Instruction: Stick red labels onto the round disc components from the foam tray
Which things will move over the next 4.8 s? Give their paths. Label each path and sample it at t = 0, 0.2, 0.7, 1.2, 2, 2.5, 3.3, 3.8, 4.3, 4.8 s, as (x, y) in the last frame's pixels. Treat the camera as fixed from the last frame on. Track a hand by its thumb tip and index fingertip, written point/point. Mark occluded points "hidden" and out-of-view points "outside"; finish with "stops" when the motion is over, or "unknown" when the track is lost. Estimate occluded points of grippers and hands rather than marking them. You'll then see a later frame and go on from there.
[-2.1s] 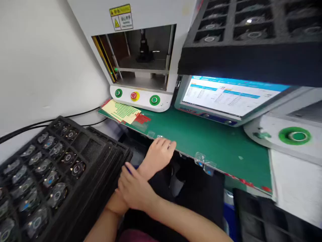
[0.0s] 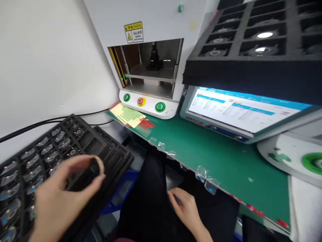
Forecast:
round black disc with rose-gold rim: (95, 167) (156, 175) (149, 175) (159, 176) hidden hidden hidden (166, 132) (204, 179) (220, 201)
clear sheet of red labels: (146, 124) (146, 124) (159, 129) (179, 136) (217, 203) (211, 211) (214, 198) (179, 129) (191, 127) (191, 127)
left hand: (102, 170)/(93, 157) (157, 183)/(156, 163) (159, 182)/(152, 179) (172, 177)/(164, 173) (204, 193)/(210, 189) (206, 201)/(217, 203) (199, 182)/(208, 182) (167, 127)/(171, 126) (210, 176)/(215, 172) (221, 203)/(220, 199)
right hand: (171, 191)/(168, 196) (173, 168)/(170, 164) unknown

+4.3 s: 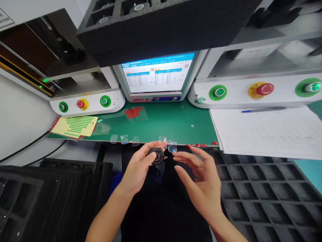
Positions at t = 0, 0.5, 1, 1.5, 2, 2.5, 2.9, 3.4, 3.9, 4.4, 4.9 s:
round black disc with rose-gold rim: (156, 156) (171, 167) (175, 169) (174, 176) (171, 176) (170, 174) (170, 173) (168, 178) (168, 173) (170, 176) (181, 179)
left hand: (158, 151)/(162, 144) (172, 169)/(171, 165) (173, 176)/(177, 165) (180, 197)/(182, 162) (182, 205)/(179, 164) (179, 197)/(177, 161) (182, 200)/(177, 160) (180, 211)/(177, 168) (164, 165)/(179, 168) (174, 176)/(183, 176) (180, 182)/(188, 184)
right hand: (176, 165)/(187, 150) (178, 167)/(189, 151) (182, 180)/(181, 187) (180, 186)/(182, 193) (175, 186)/(180, 192) (172, 182)/(178, 192) (171, 180)/(179, 191) (170, 188)/(183, 184) (183, 169)/(180, 159) (176, 174)/(169, 166) (178, 175)/(176, 176)

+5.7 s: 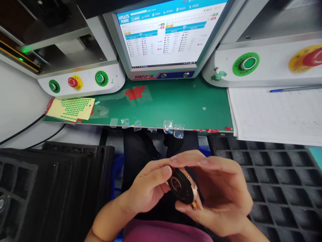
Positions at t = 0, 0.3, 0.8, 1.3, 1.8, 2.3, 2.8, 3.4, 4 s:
round black disc with rose-gold rim: (184, 186) (184, 185) (182, 154) (166, 106) (166, 108) stops
clear sheet of red labels: (135, 93) (135, 93) (135, 93) (135, 93) (137, 102) (132, 102) (135, 152) (135, 168) (136, 159)
left hand: (174, 166)/(192, 192) (175, 165)/(191, 182) (185, 136)/(188, 154) (163, 103)/(161, 99) (131, 114)/(137, 106) (120, 112)/(126, 117) (131, 144)/(143, 138) (133, 166)/(145, 150) (137, 170)/(153, 156)
right hand: (178, 201)/(201, 165) (179, 212)/(189, 163) (185, 163)/(196, 136) (172, 103)/(170, 105) (146, 103)/(147, 98) (134, 104)/(140, 107) (146, 144)/(135, 138) (147, 154)/(136, 157) (151, 156)/(146, 160)

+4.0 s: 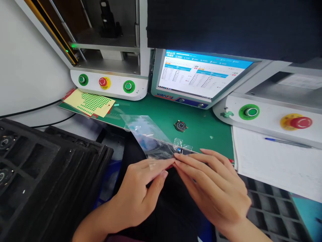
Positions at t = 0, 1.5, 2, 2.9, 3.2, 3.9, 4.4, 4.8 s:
clear sheet of red labels: (162, 161) (148, 123) (151, 119) (155, 123) stops
round black disc with rose-gold rim: hidden outside outside outside (40, 155) (167, 180) (204, 213) (207, 213)
left hand: (165, 171)/(182, 162) (144, 115)/(145, 112) (150, 102)/(147, 102) outside unknown
right hand: (178, 162)/(175, 164) (201, 187)/(195, 191) (198, 184)/(193, 187) unknown

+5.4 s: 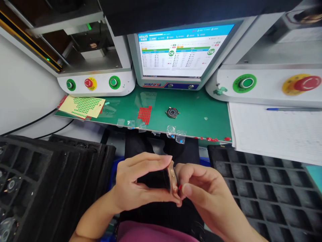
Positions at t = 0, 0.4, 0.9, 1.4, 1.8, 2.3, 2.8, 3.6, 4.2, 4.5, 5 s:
round black disc with rose-gold rim: (172, 180) (172, 182) (171, 183) (165, 168) (168, 170) (181, 174) (181, 173) (178, 191) (163, 200) (174, 161) (216, 121)
left hand: (183, 210)/(177, 161) (181, 210)/(180, 163) (181, 210)/(181, 162) (157, 157)/(173, 164) (175, 167)/(177, 177) (185, 178)/(192, 175) (184, 171)/(191, 173) (169, 165)/(184, 198) (153, 182)/(162, 217) (165, 138)/(185, 170) (169, 116)/(174, 106)
right hand: (179, 190)/(184, 197) (175, 197)/(183, 195) (173, 186)/(183, 176) (184, 163)/(185, 163) (177, 168)/(170, 157) (182, 167)/(178, 168) (194, 166)/(180, 153) (173, 220)/(205, 176) (150, 234)/(176, 213) (170, 171)/(193, 153) (209, 120)/(238, 107)

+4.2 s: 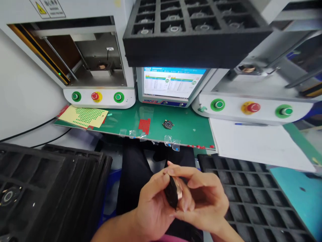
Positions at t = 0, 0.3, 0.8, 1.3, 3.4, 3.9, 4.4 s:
round black disc with rose-gold rim: (168, 124) (168, 124) (169, 123) (167, 124) (161, 124) stops
round black disc with rose-gold rim: (174, 192) (177, 163) (203, 133) (202, 134) (177, 126) stops
round black disc with rose-gold rim: (102, 67) (102, 67) hidden hidden hidden hidden (96, 92)
round black disc with rose-gold rim: (248, 69) (248, 69) (248, 69) (248, 69) hidden hidden (238, 109)
left hand: (170, 170)/(179, 196) (173, 140)/(189, 164) (167, 127)/(170, 119) (167, 126)/(169, 120) unknown
right hand: (171, 210)/(190, 186) (178, 166)/(194, 149) (199, 130)/(218, 121) (199, 131)/(217, 123) unknown

